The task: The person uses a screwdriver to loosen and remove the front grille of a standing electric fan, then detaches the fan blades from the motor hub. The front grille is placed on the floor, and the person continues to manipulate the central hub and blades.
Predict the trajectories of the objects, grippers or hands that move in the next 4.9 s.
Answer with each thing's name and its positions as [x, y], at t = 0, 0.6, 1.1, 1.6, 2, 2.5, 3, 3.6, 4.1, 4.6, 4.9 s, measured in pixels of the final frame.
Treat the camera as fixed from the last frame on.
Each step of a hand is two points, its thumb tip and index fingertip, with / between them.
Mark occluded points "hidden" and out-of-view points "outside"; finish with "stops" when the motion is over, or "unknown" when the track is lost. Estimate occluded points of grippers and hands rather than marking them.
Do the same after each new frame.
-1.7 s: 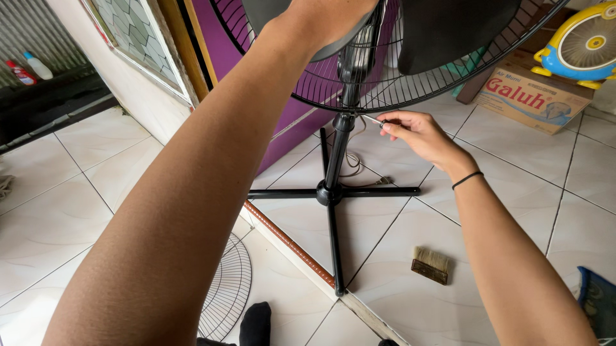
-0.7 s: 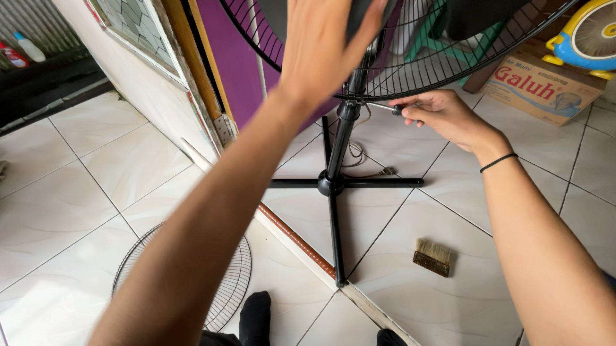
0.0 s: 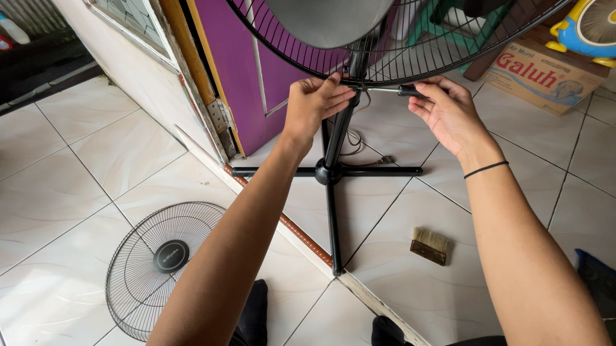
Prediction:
black-handled screwdriver: [400, 90] [400, 92] [403, 90] [404, 90] [402, 91] [399, 114] [374, 223] [373, 243] stops
black three-blade fan propeller: [332, 14] [332, 14] [332, 14] [332, 14] [332, 14] [332, 14] outside outside outside outside outside
left hand: [336, 72]/[344, 85] [340, 74]/[343, 84] [339, 74]/[343, 85] [339, 73]/[343, 85] [339, 72]/[343, 84] [340, 73]/[341, 80] [346, 100]/[335, 100] [366, 27]/outside outside outside outside
right hand: [422, 84]/[422, 83] [421, 85]/[422, 86] [423, 80]/[421, 91] [417, 86]/[420, 87] [417, 85]/[418, 88] [409, 114]/[405, 117] [372, 226]/[377, 217] [378, 130]/[378, 133] outside outside outside

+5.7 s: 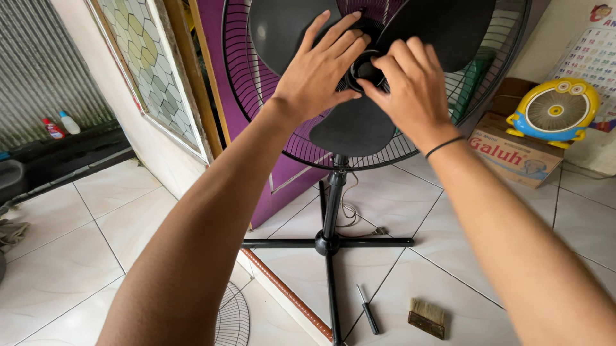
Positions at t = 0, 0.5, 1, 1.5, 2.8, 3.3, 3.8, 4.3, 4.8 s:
left hand: [359, 94]/[366, 36] [359, 75]/[367, 35] [361, 75]/[366, 36] [369, 72]/[372, 39] [363, 70]/[364, 33] [367, 71]/[369, 35] stops
right hand: [363, 83]/[377, 64] [367, 105]/[371, 56] [363, 102]/[377, 68] [357, 109]/[373, 70] [360, 124]/[388, 65] [358, 113]/[379, 77] [361, 114]/[384, 72] [354, 121]/[379, 73] [362, 117]/[381, 75]

